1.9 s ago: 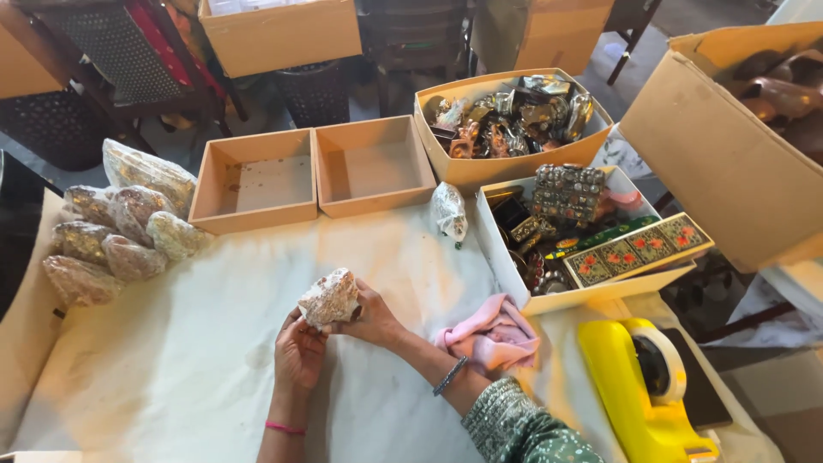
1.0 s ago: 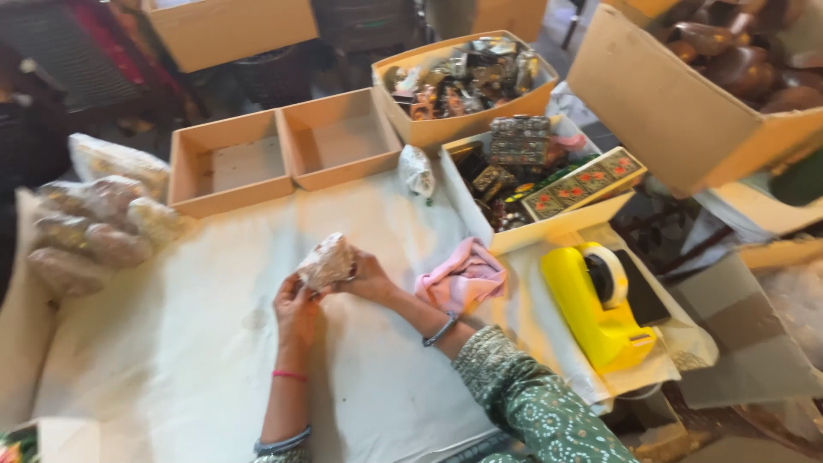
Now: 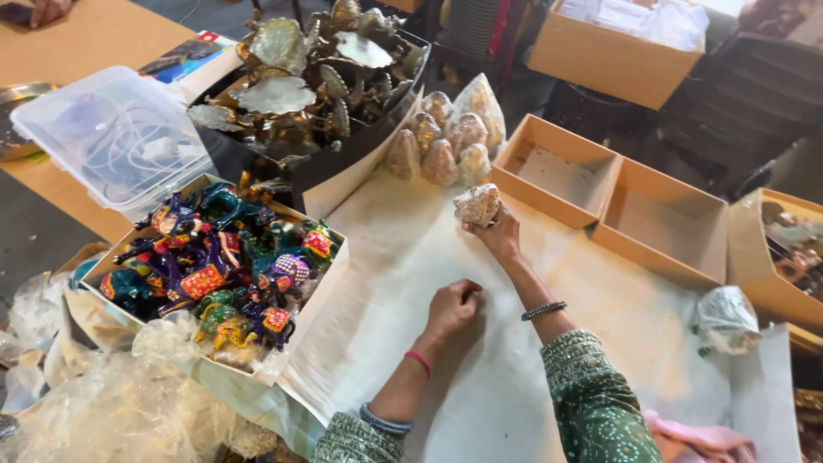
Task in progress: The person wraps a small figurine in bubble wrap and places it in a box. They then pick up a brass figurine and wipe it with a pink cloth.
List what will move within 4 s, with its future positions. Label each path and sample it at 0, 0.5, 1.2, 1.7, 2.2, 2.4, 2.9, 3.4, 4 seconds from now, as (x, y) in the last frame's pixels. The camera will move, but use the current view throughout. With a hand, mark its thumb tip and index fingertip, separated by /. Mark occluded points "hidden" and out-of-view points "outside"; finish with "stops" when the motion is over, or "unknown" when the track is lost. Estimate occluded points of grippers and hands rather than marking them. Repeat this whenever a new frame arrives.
bubble-wrapped figurine: (477, 206) (484, 184) (491, 179) stops
left hand: (475, 294)/(479, 289) (471, 284)/(472, 282) (469, 283)/(471, 285) (470, 285)/(471, 286) (470, 284)/(471, 286) (472, 286)/(473, 287) (472, 286)/(471, 283) (465, 287)/(465, 283) (499, 294)/(498, 290)
right hand: (463, 225)/(480, 202) (469, 201)/(485, 178) (482, 197)/(498, 188) (487, 198)/(502, 187) (494, 202)/(503, 194) (495, 202)/(503, 192) (476, 254)/(485, 231) (463, 416)/(455, 374) (565, 435)/(555, 412)

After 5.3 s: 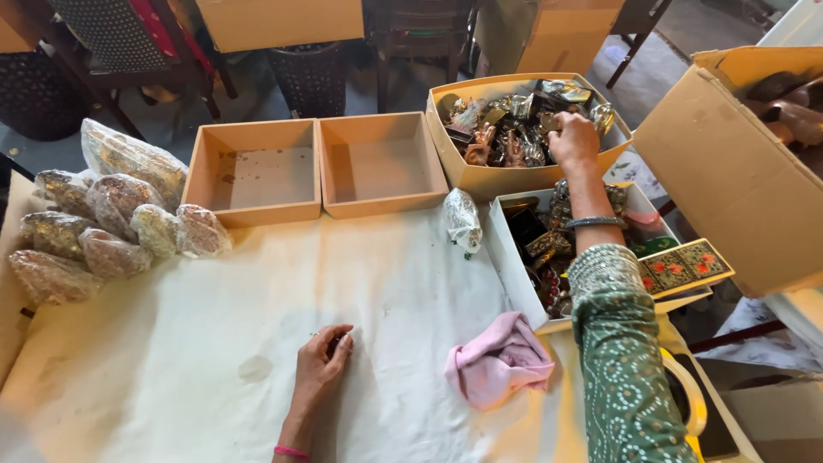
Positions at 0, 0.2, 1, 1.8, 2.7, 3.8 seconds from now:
brass figurine: (601, 121) (601, 121) (563, 116) (393, 312) (350, 319) (344, 319)
pink cloth: (499, 360) (499, 360) (499, 360) (499, 360) (499, 360) (347, 338)
left hand: (348, 337)/(349, 329) (347, 337)/(349, 329) (347, 339)/(350, 332) (324, 334)/(323, 323) (352, 354)/(328, 321) (351, 359)/(331, 328)
right hand: (551, 132)/(555, 116) (531, 132)/(537, 112) (576, 111)/(573, 104) (393, 275)/(386, 274) (489, 354)/(492, 322) (354, 351)/(349, 348)

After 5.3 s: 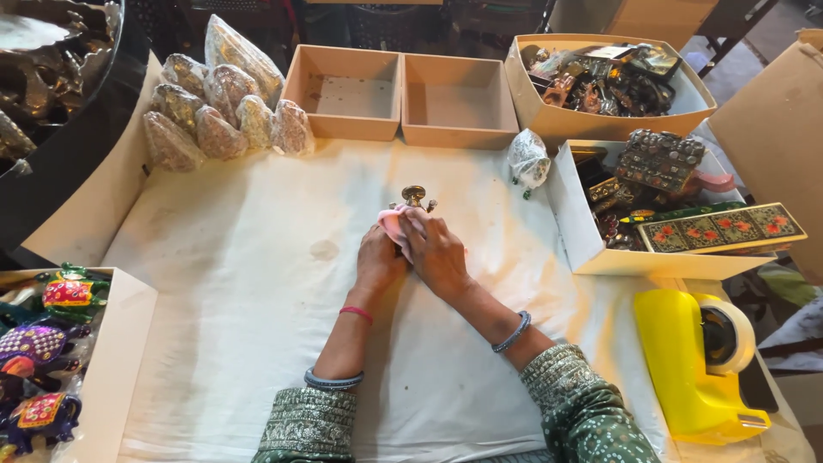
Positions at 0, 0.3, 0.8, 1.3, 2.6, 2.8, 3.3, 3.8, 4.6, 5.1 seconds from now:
pink cloth: (393, 226) (401, 232) (420, 216) (398, 235) (429, 226) (428, 232) (433, 251) (420, 231) (391, 246) (401, 254)
left hand: (408, 251)/(405, 228) (404, 248)/(400, 223) (414, 247)/(396, 218) (406, 251)/(397, 218) (415, 250)/(396, 215) (411, 250)/(393, 212) (413, 249)/(394, 215) (413, 249)/(394, 216) (411, 248)/(402, 224) (416, 248)/(399, 221)
right hand: (403, 237)/(401, 213) (406, 246)/(406, 232) (433, 226)/(432, 208) (407, 244)/(405, 238) (441, 211)/(442, 199) (430, 217)/(435, 215) (430, 233)/(437, 225) (432, 231)/(430, 218) (411, 250)/(399, 230) (419, 252)/(406, 237)

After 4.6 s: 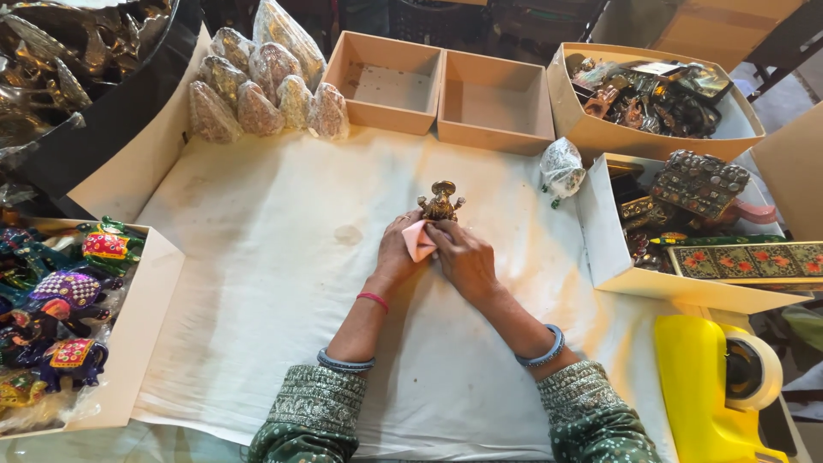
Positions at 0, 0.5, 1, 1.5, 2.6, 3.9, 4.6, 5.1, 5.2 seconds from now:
pink cloth: (419, 240) (428, 249) (443, 247) (457, 252) (437, 238) (431, 238) (450, 237) (468, 243) (473, 234)
right hand: (437, 247)/(428, 225) (445, 250)/(434, 233) (460, 242)/(454, 235) (463, 234)/(465, 219) (449, 242)/(439, 219) (436, 246)/(426, 230) (463, 229)/(459, 206) (481, 220)/(478, 214) (487, 218)/(486, 204)

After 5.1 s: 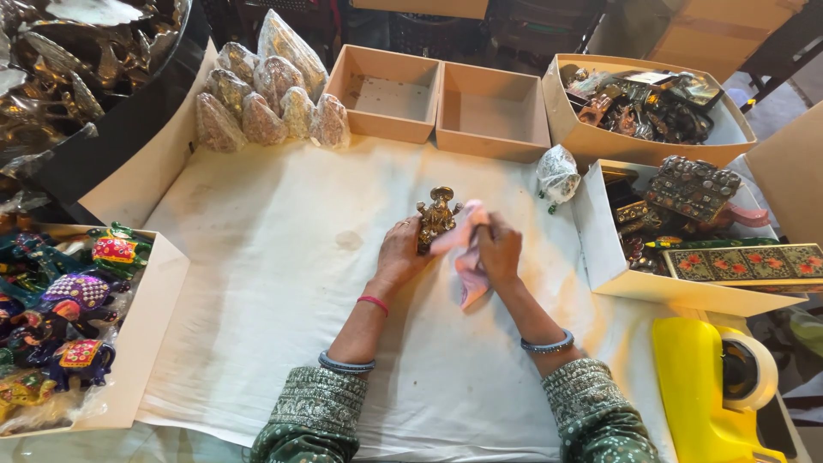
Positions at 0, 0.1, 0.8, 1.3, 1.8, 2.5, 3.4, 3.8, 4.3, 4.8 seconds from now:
brass figurine: (437, 219) (437, 218) (437, 218) (434, 220) (436, 215) (432, 218) (434, 215) (433, 221) (433, 220) (457, 220)
pink cloth: (467, 247) (471, 238) (461, 249) (449, 227) (432, 234) (451, 240) (417, 231) (458, 241) (452, 248) (470, 250)
left hand: (436, 251)/(421, 216) (438, 251)/(421, 217) (438, 250)/(421, 216) (435, 252)/(424, 216) (434, 249)/(426, 220) (433, 251)/(425, 224) (426, 252)/(424, 229) (435, 252)/(419, 218) (437, 251)/(421, 219) (452, 246)/(442, 217)
right hand: (479, 225)/(477, 219) (485, 222)/(484, 209) (470, 229)/(462, 214) (450, 238)/(453, 202) (440, 253)/(428, 228) (453, 235)/(451, 216) (431, 251)/(419, 228) (464, 234)/(460, 222) (450, 236)/(455, 232) (477, 220)/(480, 208)

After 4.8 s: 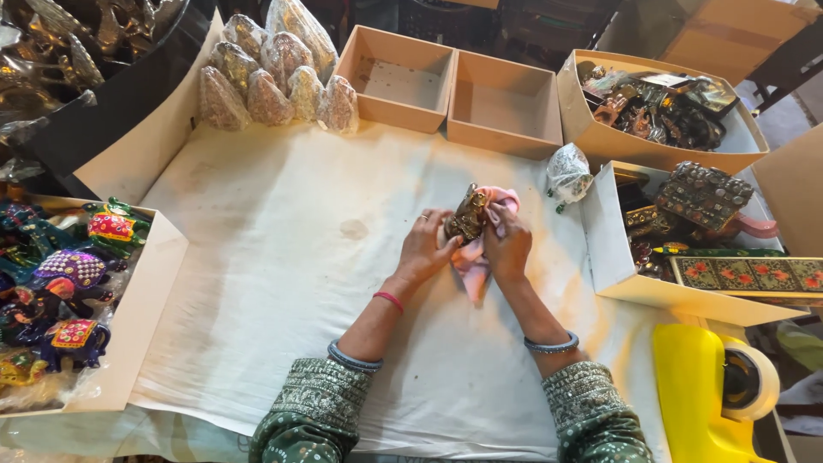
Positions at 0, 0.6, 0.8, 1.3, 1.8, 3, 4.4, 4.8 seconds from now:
brass figurine: (467, 215) (467, 220) (466, 219) (460, 222) (467, 221) (462, 221) (435, 218) (422, 210)
pink cloth: (478, 246) (479, 254) (482, 245) (476, 239) (488, 242) (479, 244) (466, 236) (456, 230)
left hand: (460, 241)/(451, 211) (462, 252)/(455, 199) (459, 252)/(456, 200) (460, 254)/(455, 201) (455, 253)/(456, 202) (450, 249)/(454, 206) (443, 204)/(432, 189) (416, 191)/(410, 184)
right hand: (487, 215)/(491, 204) (492, 224)/(490, 221) (488, 227)/(487, 219) (467, 241)/(466, 228) (495, 220)/(496, 215) (480, 230)/(477, 212) (463, 240)/(455, 220) (460, 237)/(453, 219)

